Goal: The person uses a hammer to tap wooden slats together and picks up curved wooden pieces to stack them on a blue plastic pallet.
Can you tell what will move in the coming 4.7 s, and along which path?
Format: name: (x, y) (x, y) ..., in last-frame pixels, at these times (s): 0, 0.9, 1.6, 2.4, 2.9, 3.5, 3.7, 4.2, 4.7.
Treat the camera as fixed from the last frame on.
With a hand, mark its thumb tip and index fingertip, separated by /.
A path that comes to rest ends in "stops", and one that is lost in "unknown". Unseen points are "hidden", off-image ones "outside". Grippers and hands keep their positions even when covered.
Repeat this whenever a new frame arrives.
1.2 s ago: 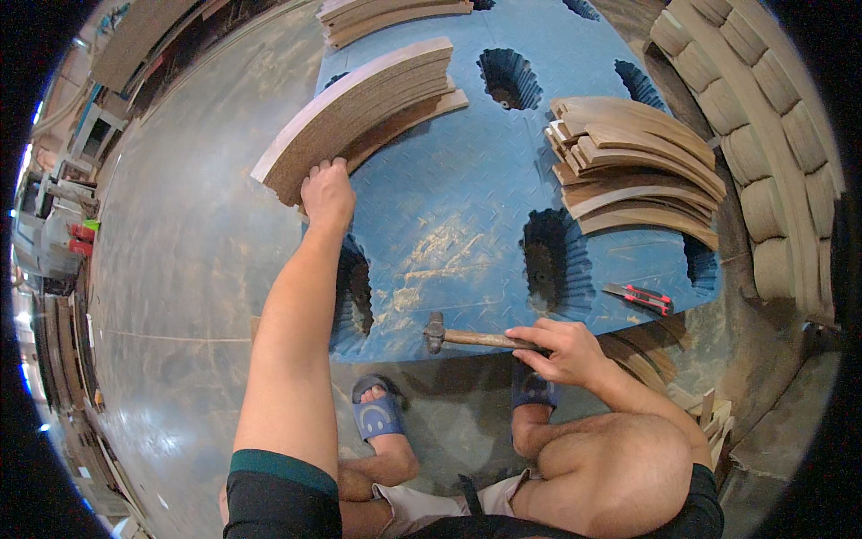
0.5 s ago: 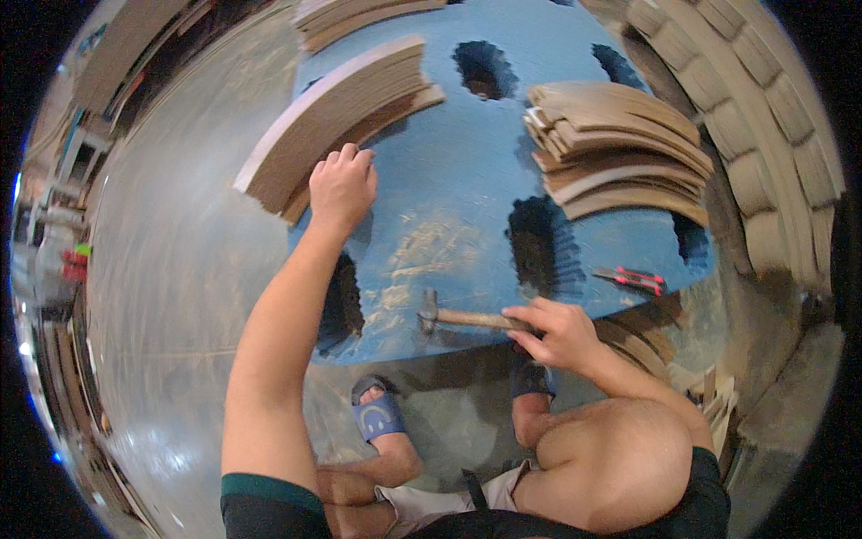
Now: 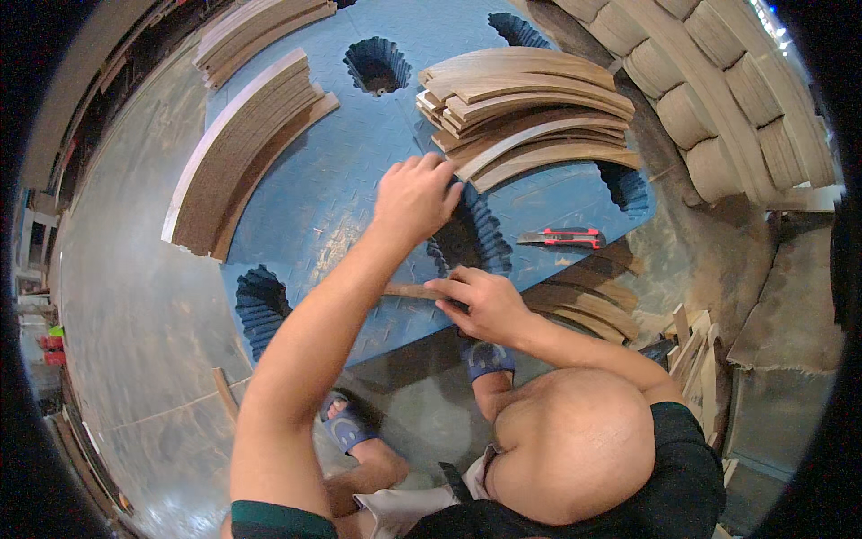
hammer with wooden handle: (411, 291) (353, 288) (354, 294) (341, 286) (340, 288) (344, 296) (343, 290) (341, 286) (392, 303)
small bunch of curved wooden slats: (539, 146) (567, 145) (560, 154) (563, 168) (558, 155) (556, 154) (556, 152) (561, 159) (556, 82)
left hand: (456, 186)/(452, 163) (499, 189)/(503, 155) (500, 187)/(486, 164) (502, 206)/(485, 189) (505, 203)/(479, 191) (502, 199)/(487, 178) (497, 200)/(480, 179) (506, 202)/(493, 172) (493, 112)/(489, 78)
right hand: (442, 305)/(433, 286) (428, 305)/(426, 292) (428, 308)/(428, 292) (421, 311)/(420, 298) (421, 313)/(423, 299) (422, 315)/(425, 302) (420, 312)/(423, 300) (419, 313)/(415, 295) (417, 313)/(410, 294)

